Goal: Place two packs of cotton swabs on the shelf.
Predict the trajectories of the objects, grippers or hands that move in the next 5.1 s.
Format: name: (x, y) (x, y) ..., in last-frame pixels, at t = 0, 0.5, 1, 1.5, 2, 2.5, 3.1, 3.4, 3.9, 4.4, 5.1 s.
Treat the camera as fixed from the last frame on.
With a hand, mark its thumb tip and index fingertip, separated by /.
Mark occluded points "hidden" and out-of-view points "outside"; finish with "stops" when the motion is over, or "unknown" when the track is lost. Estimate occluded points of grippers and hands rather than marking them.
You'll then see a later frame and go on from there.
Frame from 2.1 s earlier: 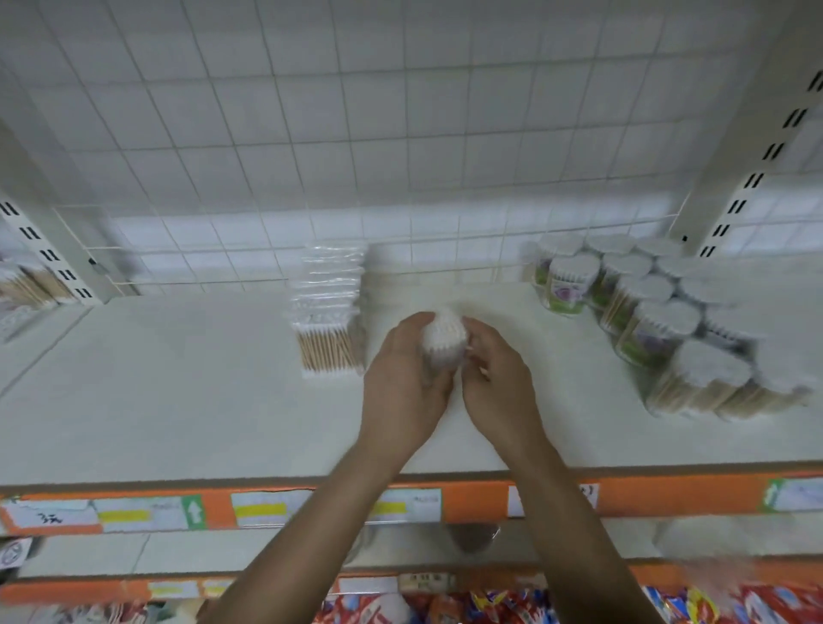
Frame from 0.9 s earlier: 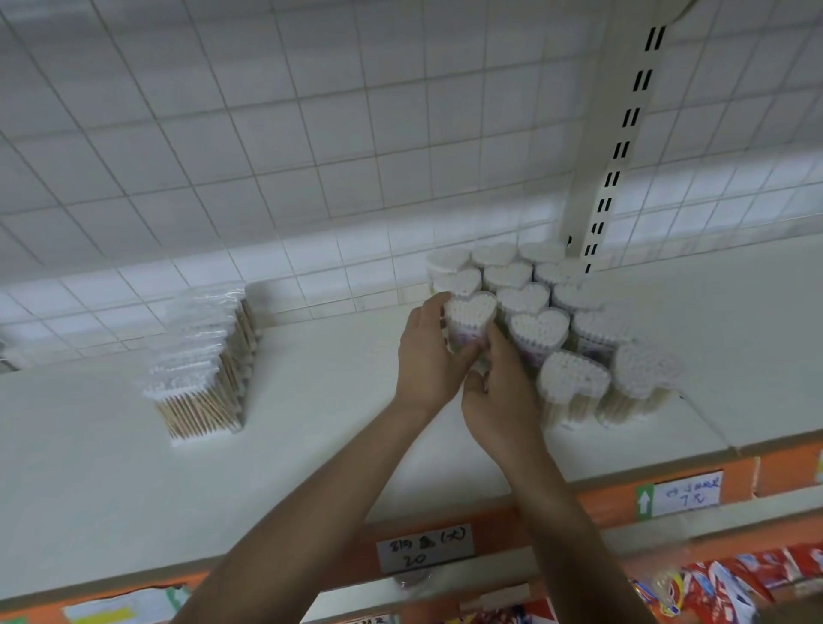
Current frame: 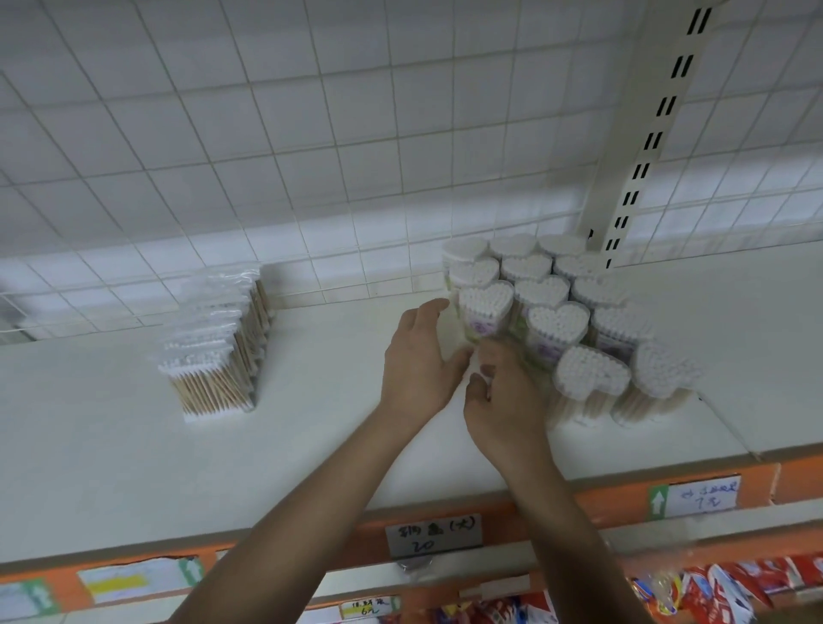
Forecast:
flat pack of cotton swabs: hidden hidden outside outside outside outside outside outside (50, 421) (66, 427) (66, 427)
flat pack of cotton swabs: hidden hidden outside outside outside outside outside outside (93, 420) (168, 433) (187, 416)
left hand: (469, 347)/(444, 296) (314, 382)/(323, 354) outside/(1, 450) outside outside outside outside outside (36, 425)/(30, 392) (143, 470)/(145, 409) (168, 425)/(145, 439)
right hand: (476, 377)/(473, 340) (335, 398)/(321, 365) (37, 479)/(39, 435) outside outside outside outside outside (79, 431)/(105, 383) (160, 407)/(200, 375) (202, 419)/(223, 367)

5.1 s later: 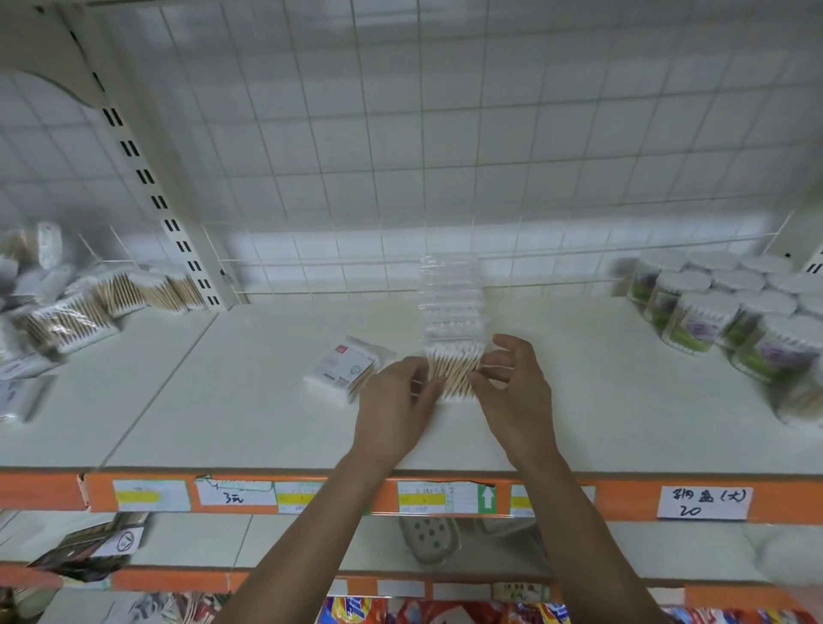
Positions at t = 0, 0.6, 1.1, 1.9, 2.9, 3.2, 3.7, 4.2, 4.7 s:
flat pack of cotton swabs: (346, 368) (346, 368) (363, 358) (370, 276) (400, 287) stops
left hand: (438, 377)/(428, 384) (443, 372)/(429, 351) (368, 375)/(348, 351) (356, 290)/(357, 278) (380, 299)/(380, 297) (378, 297)/(380, 293) (365, 296)/(357, 277) (241, 331)/(234, 309) (121, 330)/(104, 301)
right hand: (472, 374)/(490, 334) (475, 373)/(498, 336) (383, 367)/(376, 352) (375, 260)/(377, 248) (422, 256)/(411, 253) (422, 254)/(412, 259) (400, 249)/(391, 243) (272, 333)/(256, 321) (157, 312)/(151, 286)

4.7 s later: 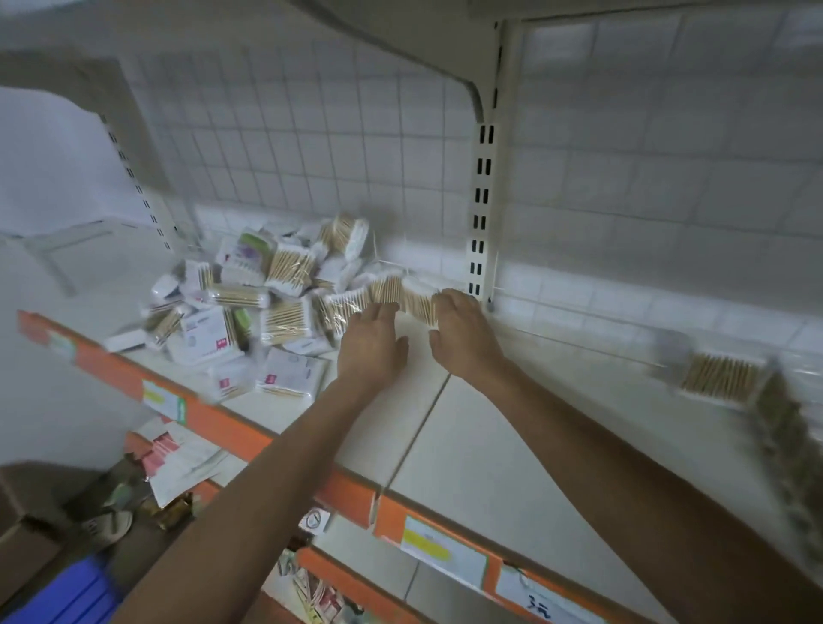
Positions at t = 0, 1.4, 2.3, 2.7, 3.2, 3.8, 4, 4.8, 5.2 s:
flat pack of cotton swabs: (419, 301) (477, 358) (692, 388) (717, 377) (724, 384) (737, 387) (741, 388) hidden hidden
flat pack of cotton swabs: hidden (502, 403) (714, 439) (714, 439) (714, 439) (714, 439) (701, 443) (735, 378) (758, 408)
left hand: (401, 337)/(392, 304) (469, 353)/(471, 337) (665, 401)/(667, 365) (698, 389)/(684, 381) (693, 391)/(680, 377) (633, 366)/(620, 349) (591, 391)/(556, 392) (672, 395)/(657, 386) (701, 412)/(687, 393)
right hand: (438, 329)/(436, 301) (476, 361)/(493, 338) (727, 374)/(690, 340) (760, 365)/(745, 340) (771, 361)/(758, 340) (700, 373)/(689, 347) (630, 423)/(623, 399) (685, 367)/(692, 347) (767, 377)/(751, 357)

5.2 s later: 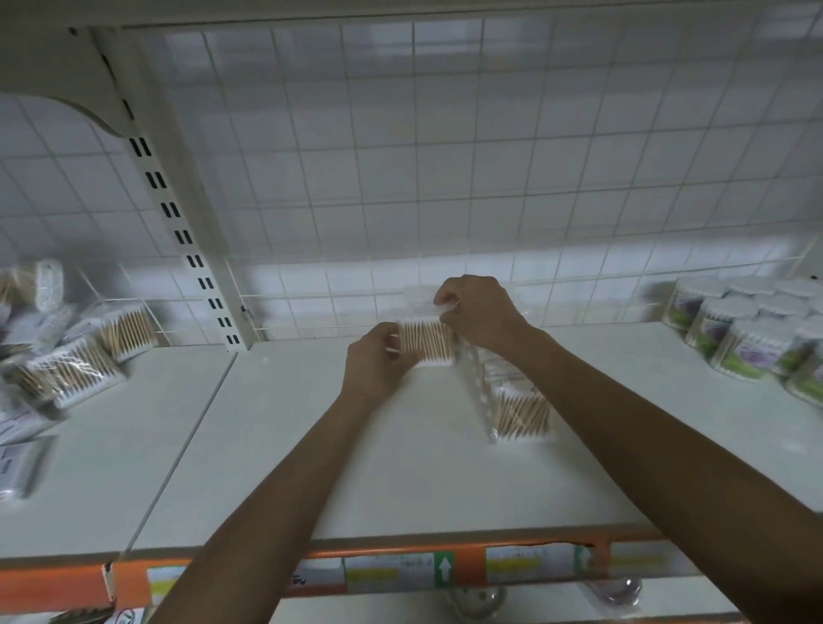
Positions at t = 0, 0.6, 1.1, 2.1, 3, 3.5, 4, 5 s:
flat pack of cotton swabs: (19, 468) (19, 468) (19, 468) (19, 468) outside (39, 413) (195, 379) (403, 334)
flat pack of cotton swabs: outside outside outside outside outside outside (120, 387) (350, 375)
left hand: (418, 352)/(406, 341) (428, 349)/(415, 336) (401, 331)/(389, 323) outside outside outside (116, 400)/(97, 378) (344, 368)/(336, 338)
right hand: (445, 311)/(435, 299) (465, 311)/(453, 304) (415, 310)/(408, 297) (12, 480)/(22, 443) outside (20, 437)/(30, 401) (204, 368)/(203, 352) (427, 320)/(410, 296)

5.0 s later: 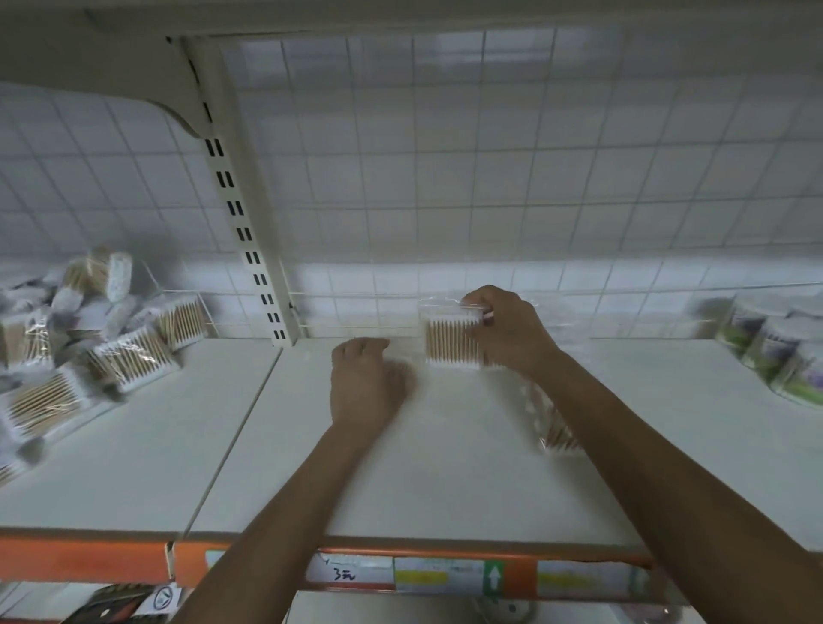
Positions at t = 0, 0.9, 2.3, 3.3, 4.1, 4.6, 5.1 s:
flat pack of cotton swabs: (453, 338) (486, 353) (496, 353) hidden hidden hidden hidden
flat pack of cotton swabs: (396, 376) (381, 376) (400, 358) (489, 369) stops
left hand: (391, 369)/(383, 339) (468, 370)/(459, 365) (394, 363)/(385, 337) (474, 389)/(460, 376) (425, 341)/(414, 335) (245, 361)/(226, 338) (63, 336)/(10, 328)
right hand: (478, 326)/(460, 301) (514, 326)/(499, 312) (413, 343)/(422, 322) (508, 336)/(501, 335) (447, 327)/(444, 314) (272, 358)/(267, 337) (126, 318)/(148, 287)

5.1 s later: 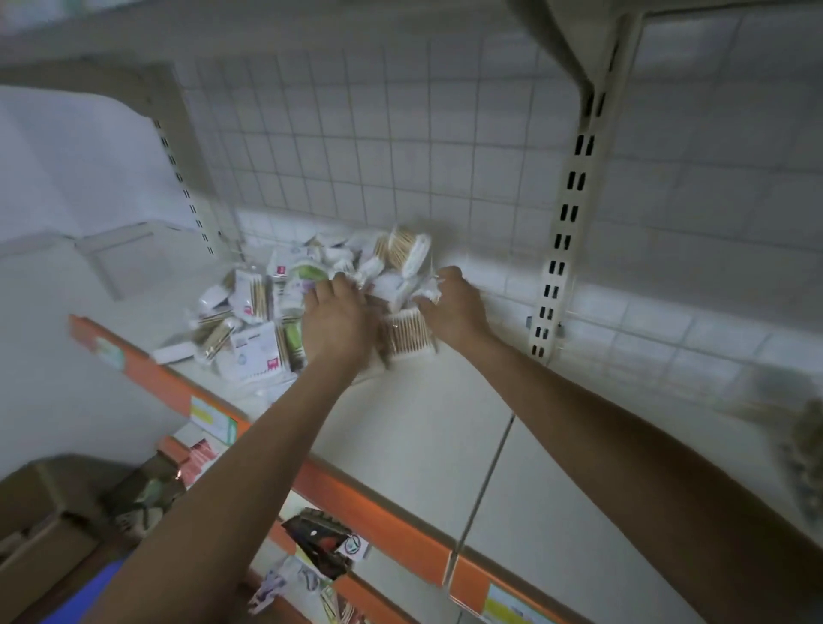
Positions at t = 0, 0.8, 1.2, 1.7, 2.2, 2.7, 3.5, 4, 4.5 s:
flat pack of cotton swabs: (408, 250) (447, 261) (592, 340) (805, 453) outside outside outside outside outside
flat pack of cotton swabs: hidden (393, 281) (511, 334) (647, 456) hidden hidden (685, 479) (687, 474) (688, 468)
left hand: (372, 301)/(339, 284) (390, 297)/(384, 281) (507, 345)/(511, 330) (623, 427)/(622, 411) (752, 434)/(781, 472) outside/(813, 454) outside (744, 476)/(703, 430) (718, 478)/(679, 437)
right hand: (417, 298)/(436, 272) (461, 279)/(452, 241) (614, 354)/(617, 293) (812, 446)/(811, 384) outside outside outside outside (715, 518)/(689, 459)

